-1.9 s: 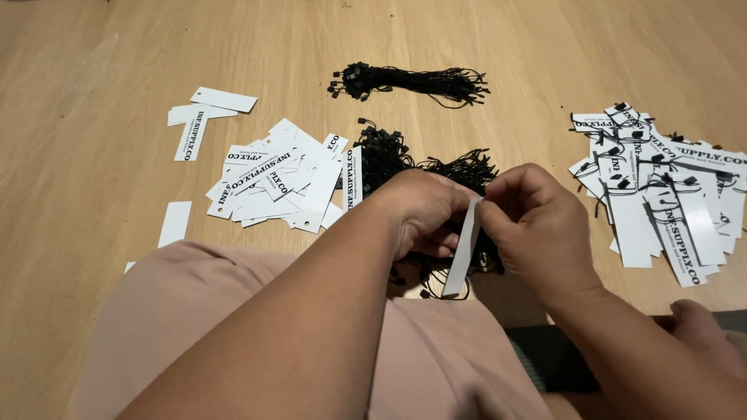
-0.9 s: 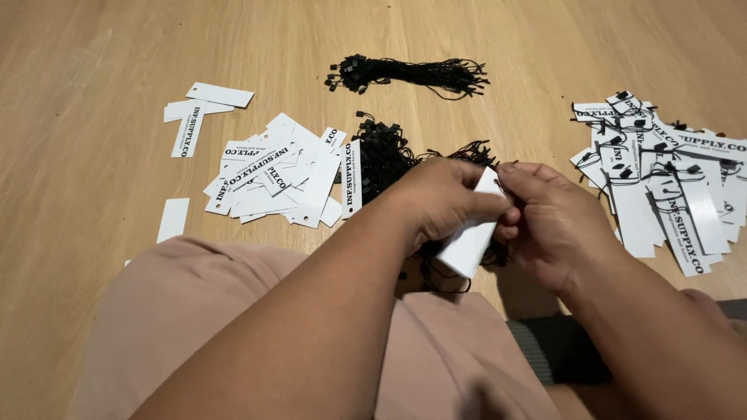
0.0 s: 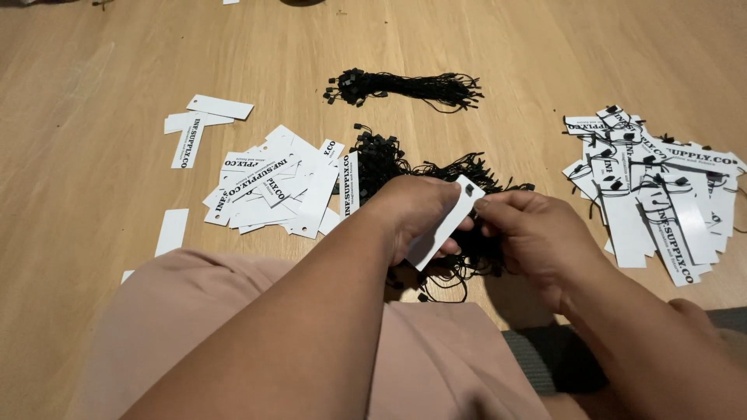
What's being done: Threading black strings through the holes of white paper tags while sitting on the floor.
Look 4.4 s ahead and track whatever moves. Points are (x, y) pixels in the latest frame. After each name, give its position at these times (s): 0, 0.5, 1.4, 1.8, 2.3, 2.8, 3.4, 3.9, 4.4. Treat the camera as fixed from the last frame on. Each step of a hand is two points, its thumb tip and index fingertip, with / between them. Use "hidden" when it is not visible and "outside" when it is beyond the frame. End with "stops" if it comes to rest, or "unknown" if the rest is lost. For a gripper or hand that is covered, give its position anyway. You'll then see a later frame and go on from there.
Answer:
white paper tag: (446, 223) (453, 219) (454, 216) (462, 219) (484, 201) (453, 219) (462, 234) (495, 197) (473, 183)
black string with plastic lock: (475, 198) (485, 194) (476, 184) (490, 188) (490, 197) (482, 187) (489, 197) (499, 195) (474, 191)
left hand: (453, 188)/(454, 193) (468, 179)/(467, 188) (492, 216)/(468, 189) (483, 184)/(481, 187) (501, 214)/(487, 196) (480, 196)/(466, 181) (499, 218)/(475, 198) (489, 197)/(487, 207) (465, 198)/(472, 186)
right hand: (481, 204)/(481, 209) (483, 203)/(499, 180) (489, 188)/(489, 201) (489, 200)/(498, 212) (479, 207)/(478, 210) (485, 198)/(490, 202) (486, 211)/(488, 213) (480, 209)/(481, 211) (476, 205)/(474, 212)

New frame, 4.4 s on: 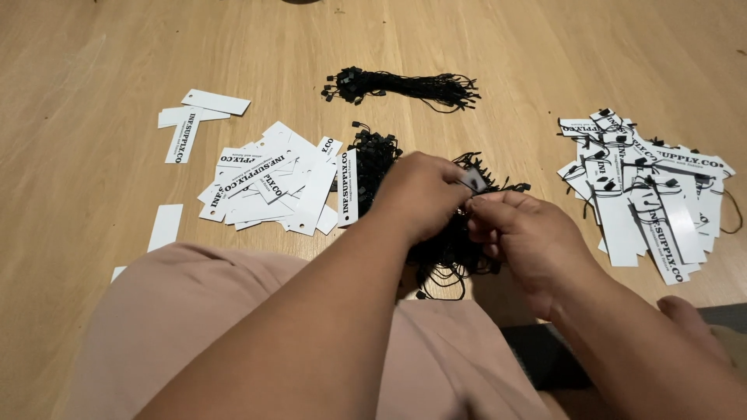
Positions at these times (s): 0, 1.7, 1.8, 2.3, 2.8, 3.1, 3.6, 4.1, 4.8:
white paper tag: (473, 182) (673, 202) (668, 196) (679, 225) stops
black string with plastic lock: (473, 190) (673, 185) (665, 184) stops
white paper tag: (348, 187) (348, 187) (348, 187) (348, 187) (348, 187) (348, 187) (347, 162) (456, 188) (436, 145)
black string with plastic lock: hidden hidden hidden hidden hidden (519, 174) (527, 172) (495, 188) (517, 262)
left hand: (461, 197)/(467, 186) (426, 192)/(432, 200) (412, 190)/(415, 194) (389, 200)/(396, 210) (416, 189)/(435, 191) (404, 193)/(413, 207) (342, 185)/(340, 186) (450, 164)/(467, 178) (422, 126)/(435, 135)
right hand: (472, 204)/(470, 212) (685, 204)/(684, 210) (678, 201)/(679, 203) (519, 205)/(519, 194) (482, 190)/(475, 194) (582, 171)/(579, 168) (549, 189)/(549, 190) (509, 199)/(505, 201) (529, 267)/(529, 276)

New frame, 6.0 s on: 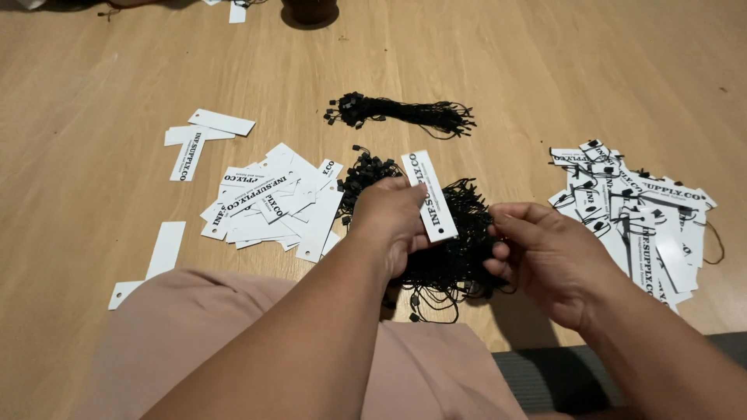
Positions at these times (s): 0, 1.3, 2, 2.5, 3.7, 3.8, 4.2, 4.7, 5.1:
white paper tag: (430, 196) (467, 216) (462, 187) (454, 208) (458, 228) (458, 226) (452, 233) (446, 241) (458, 242)
black string with plastic lock: (489, 217) (457, 233) (461, 221) (454, 220) (483, 219) (472, 221) (470, 221) (469, 222) (481, 202)
left hand: (421, 185)/(415, 183) (450, 234)/(447, 221) (452, 221)/(449, 202) (446, 219)/(437, 197) (453, 221)/(457, 215) (451, 218)/(457, 215) (485, 203)/(482, 226) (459, 205)/(459, 216) (473, 200)/(466, 205)
right hand: (496, 211)/(497, 212) (462, 239)/(461, 228) (463, 222)/(463, 214) (459, 232)/(453, 216) (484, 224)/(473, 228) (478, 233)/(474, 226) (473, 220)/(470, 224) (476, 232)/(472, 232) (483, 222)/(486, 220)

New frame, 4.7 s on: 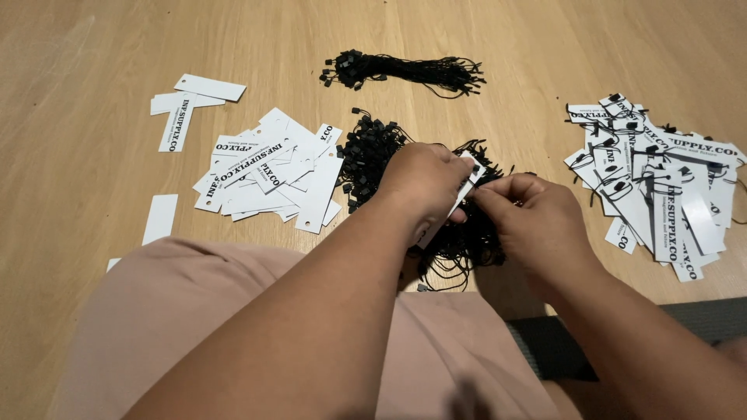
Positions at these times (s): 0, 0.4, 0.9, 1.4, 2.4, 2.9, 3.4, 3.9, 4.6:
black string with plastic lock: (474, 184) (488, 162) (495, 178) (480, 177) (477, 187) (481, 180) (485, 173) stops
left hand: (463, 166)/(464, 179) (479, 159)/(471, 167) (486, 178)/(492, 209) (472, 174)/(465, 178) (469, 176)/(460, 187) (502, 158)/(494, 194) (479, 175)/(467, 182) (512, 167)/(484, 208) (481, 182)/(466, 201)
right hand: (482, 195)/(478, 195) (490, 182)/(493, 180) (472, 191)/(479, 197) (478, 189)/(480, 194) (482, 203)/(482, 203) (484, 190)/(490, 190) (488, 194)/(485, 197) (485, 189)/(480, 193) (482, 182)/(487, 179)

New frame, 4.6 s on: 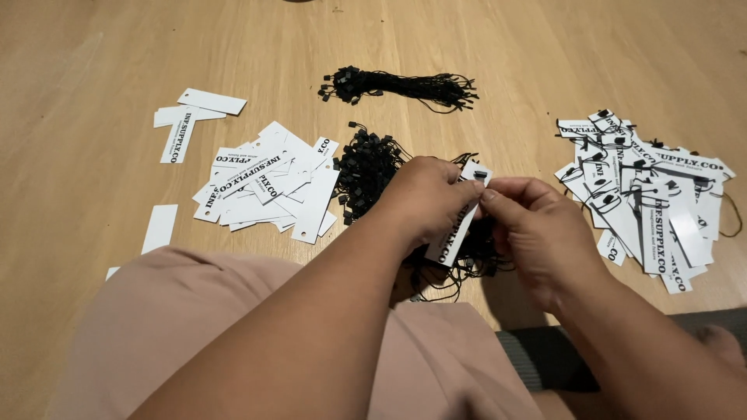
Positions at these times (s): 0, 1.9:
left hand: (479, 193)/(465, 212) (409, 174)/(409, 177)
right hand: (480, 193)/(485, 190) (627, 167)/(637, 155)

